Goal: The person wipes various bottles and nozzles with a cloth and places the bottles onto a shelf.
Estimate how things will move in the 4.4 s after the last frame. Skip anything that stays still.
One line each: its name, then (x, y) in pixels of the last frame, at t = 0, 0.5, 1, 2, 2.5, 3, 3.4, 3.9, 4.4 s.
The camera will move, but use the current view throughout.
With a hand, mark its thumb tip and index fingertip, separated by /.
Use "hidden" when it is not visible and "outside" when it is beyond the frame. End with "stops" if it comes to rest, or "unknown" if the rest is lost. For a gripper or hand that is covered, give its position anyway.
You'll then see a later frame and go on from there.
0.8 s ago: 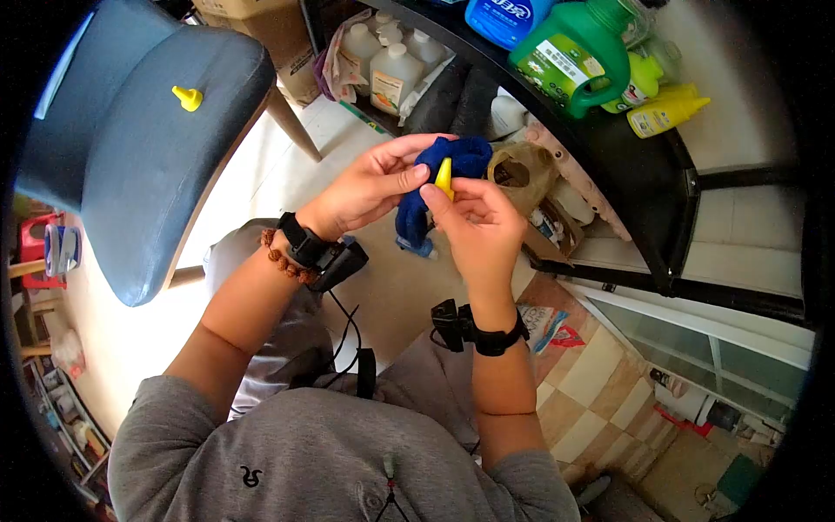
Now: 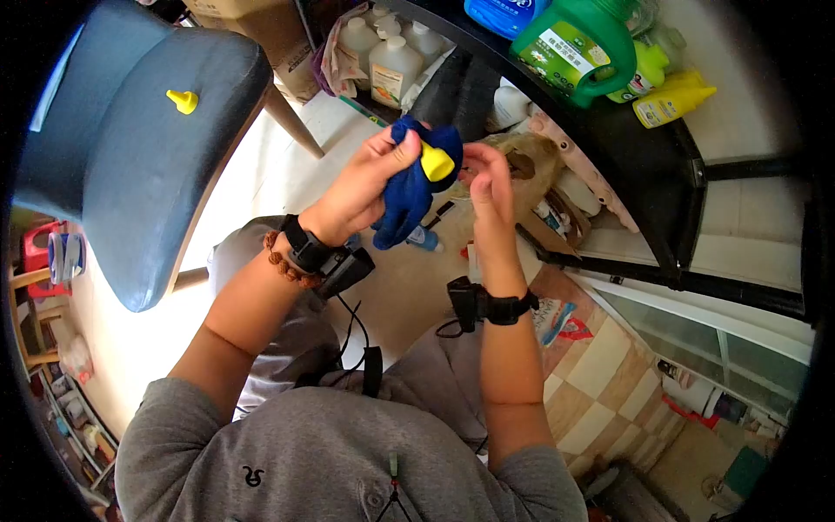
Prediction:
dark blue cloth: (412, 183) (446, 175) (435, 208) (445, 149) (419, 180) (432, 189) (417, 164) (411, 174) hidden
yellow pointed nozzle cap: (436, 162) (434, 162) (434, 173) (438, 166) (439, 162) (625, 170) (648, 118) (632, 115) (636, 116)
left hand: (412, 130)/(433, 135) (426, 145)/(424, 132) (425, 148)/(442, 153) (425, 155)/(424, 149) (428, 151)/(422, 131) (425, 148)/(423, 124) (433, 158)/(430, 141) (426, 153)/(423, 135) (413, 148)/(414, 132)
right hand: (471, 169)/(469, 146) (526, 171)/(506, 137) (455, 191)/(454, 158) (432, 183)/(438, 164) (474, 176)/(484, 160) (611, 179)/(621, 154) (643, 117)/(647, 115) (634, 110)/(640, 118) (194, 102)/(196, 59)

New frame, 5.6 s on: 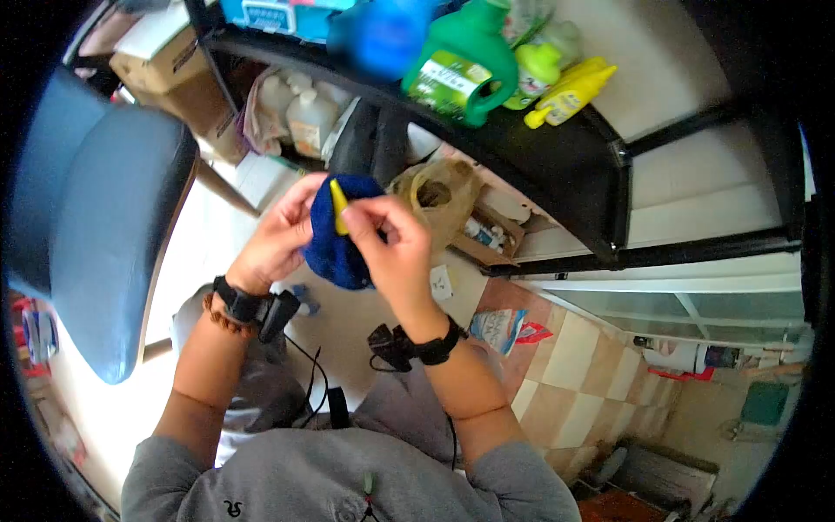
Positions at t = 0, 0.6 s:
dark blue cloth: (342, 235) (339, 212)
left hand: (317, 222)/(333, 177) (345, 202)/(340, 182)

